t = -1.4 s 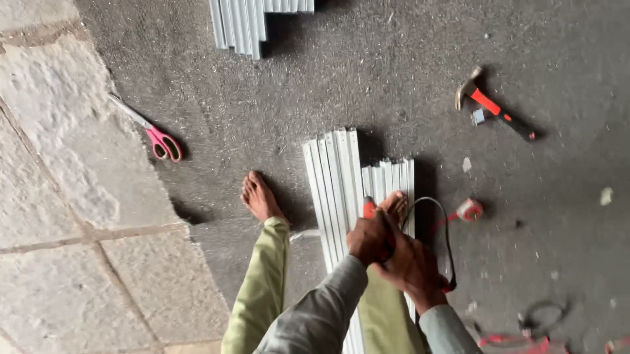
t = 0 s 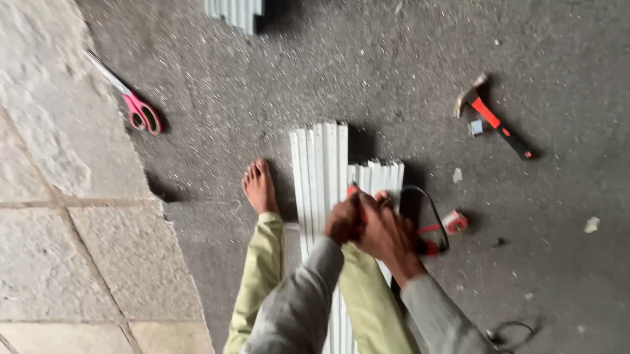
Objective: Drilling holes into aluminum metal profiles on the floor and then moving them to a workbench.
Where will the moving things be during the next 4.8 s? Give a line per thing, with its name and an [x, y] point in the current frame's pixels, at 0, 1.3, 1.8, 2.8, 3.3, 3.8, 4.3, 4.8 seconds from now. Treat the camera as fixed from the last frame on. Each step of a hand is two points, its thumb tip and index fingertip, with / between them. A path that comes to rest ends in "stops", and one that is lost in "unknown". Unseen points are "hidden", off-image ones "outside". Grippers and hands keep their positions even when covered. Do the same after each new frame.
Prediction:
orange electric drill: [357, 211] [378, 216] [374, 205] [395, 215] [387, 214] [392, 216] [395, 212] [390, 201]
left hand: [356, 192]/[364, 210] [373, 199]/[372, 221] [378, 206]/[368, 201] [260, 165]/[253, 163] stops
right hand: [350, 233]/[361, 195] [362, 246]/[382, 195] [366, 239]/[381, 196] [385, 242]/[402, 206] [377, 240]/[393, 197] [381, 238]/[393, 197] [385, 232]/[399, 196] [380, 225]/[394, 189]

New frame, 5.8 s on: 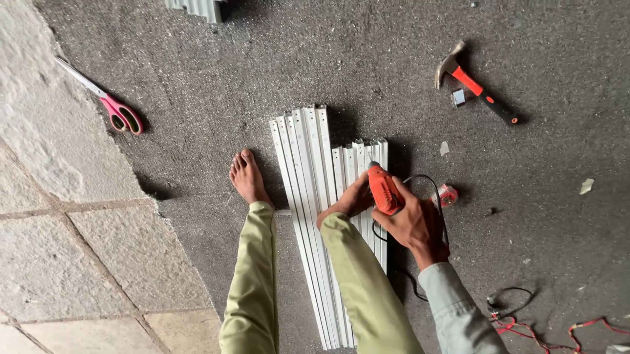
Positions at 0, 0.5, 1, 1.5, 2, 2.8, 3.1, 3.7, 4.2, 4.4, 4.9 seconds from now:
orange electric drill: [385, 191] [387, 193] [390, 191] [383, 185] [388, 186] [386, 181] [394, 186] [391, 182] [399, 180] [396, 178] [395, 177]
left hand: [243, 151]/[236, 150] [250, 153]/[242, 148] [354, 197]/[354, 178] [379, 182]/[379, 192] [379, 182]/[381, 183] [381, 180]/[375, 175] [391, 190]/[381, 190] [381, 201]/[378, 189] [390, 178]/[385, 178] [387, 189]/[381, 179] [380, 197]/[382, 176]
right hand: [374, 211]/[387, 174] [376, 213]/[391, 175] [381, 214]/[393, 176] [381, 212]/[389, 170] [387, 216]/[397, 169] [385, 207]/[398, 165] [400, 221]/[412, 173] [400, 210]/[411, 170] [407, 211]/[418, 164] [407, 208]/[415, 161] [402, 205]/[408, 160]

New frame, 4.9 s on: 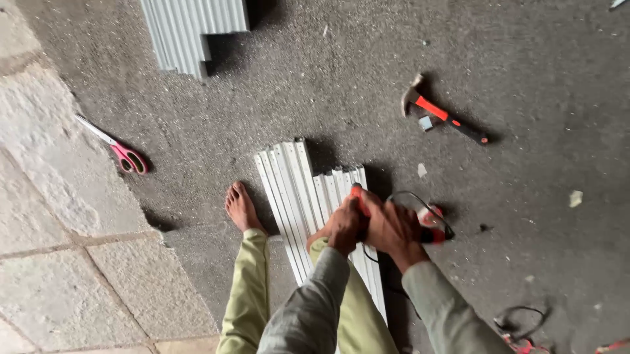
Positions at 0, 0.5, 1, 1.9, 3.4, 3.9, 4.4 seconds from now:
orange electric drill: [360, 204] [367, 218] [367, 221] [374, 212] [372, 205] [370, 203] [363, 198]
left hand: [355, 221]/[355, 202] [354, 208]/[368, 213] [365, 226]/[363, 214] [371, 208]/[368, 213] [370, 213]/[366, 211] [368, 211]/[364, 209] [357, 219]/[355, 207]
right hand: [358, 231]/[362, 189] [362, 246]/[368, 203] [359, 260]/[377, 213] [369, 240]/[381, 196] [371, 235]/[377, 196] [373, 231]/[378, 192] [361, 223]/[369, 184]

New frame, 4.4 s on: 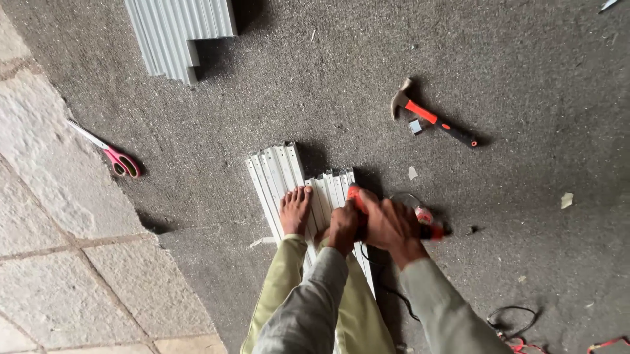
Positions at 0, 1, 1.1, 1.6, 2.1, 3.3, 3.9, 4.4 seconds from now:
orange electric drill: [357, 203] [507, 339] outside outside outside [413, 212] [406, 253] [429, 341]
left hand: [352, 223]/[351, 210] [261, 229]/[257, 229] [252, 235]/[249, 233] [220, 265]/[215, 262] [336, 206]/[326, 199] [380, 276]/[347, 270] [381, 283]/[352, 281] [392, 314]/[374, 324]
right hand: [353, 230]/[361, 191] [485, 344]/[504, 303] outside/[527, 326] [443, 254]/[450, 249] [519, 263]/[534, 251] [438, 201]/[434, 188] [429, 218]/[424, 211] [387, 258]/[362, 267]

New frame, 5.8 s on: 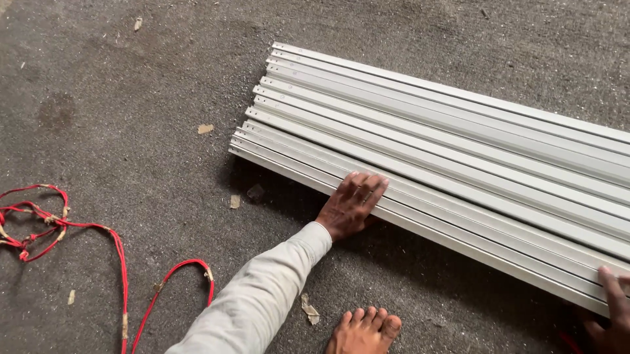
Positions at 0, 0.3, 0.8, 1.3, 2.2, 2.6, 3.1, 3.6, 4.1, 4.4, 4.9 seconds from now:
bundle of short white aluminum profiles: [423, 222] [423, 222] [424, 238] [410, 262] [417, 266] stops
bundle of short white aluminum profiles: [438, 182] [438, 182] [438, 182] [438, 182] [438, 182] [445, 199] [444, 210] [520, 135] [514, 63] [498, 69] [515, 59]
left hand: [360, 205]/[383, 181] [362, 190]/[377, 185] [356, 235]/[363, 192] [334, 241]/[351, 209] [407, 206]/[421, 158] [387, 202]/[416, 158] [377, 209]/[404, 163] [412, 128]/[439, 71] [432, 73]/[458, 25] [427, 84]/[442, 39] [453, 80]/[462, 26]
right hand: [574, 304]/[598, 268] [582, 308]/[607, 274] [562, 326]/[595, 287] [536, 350]/[579, 311] [548, 271]/[593, 214] [558, 272]/[590, 221] [554, 297]/[570, 231] outside [615, 126]/outside [583, 122]/[615, 73] [577, 117]/[628, 66]

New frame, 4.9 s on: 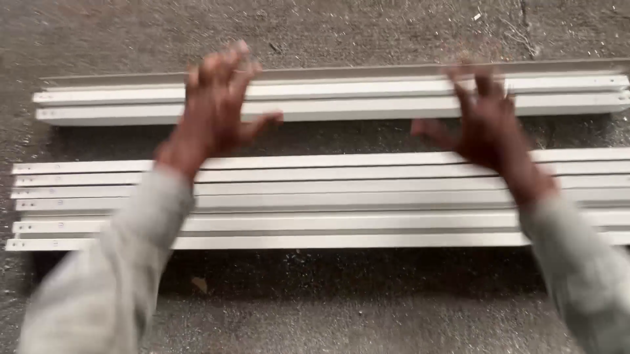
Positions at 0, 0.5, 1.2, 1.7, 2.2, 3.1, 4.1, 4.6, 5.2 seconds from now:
bundle of long white aluminum profiles: [345, 223] [345, 223] [345, 235] [339, 214] [320, 24] [346, 50] stops
bundle of long white aluminum profiles: [345, 175] [345, 175] [345, 175] [345, 175] [345, 175] [345, 175] [345, 177] [350, 188] [318, 326]
left hand: [275, 138]/[254, 74] [276, 265]/[268, 206] [253, 253]/[259, 192] [235, 216]/[250, 161] [265, 69]/outside [311, 206]/[297, 142] [301, 184]/[284, 174] [302, 224]/[288, 170] [265, 347]/[251, 289]
right hand: [414, 140]/[436, 77] [408, 266]/[422, 193] [414, 260]/[415, 192] [442, 238]/[436, 163] [405, 59]/outside [391, 219]/[399, 142] [383, 165]/[396, 147] [413, 218]/[425, 166] outside/[401, 291]

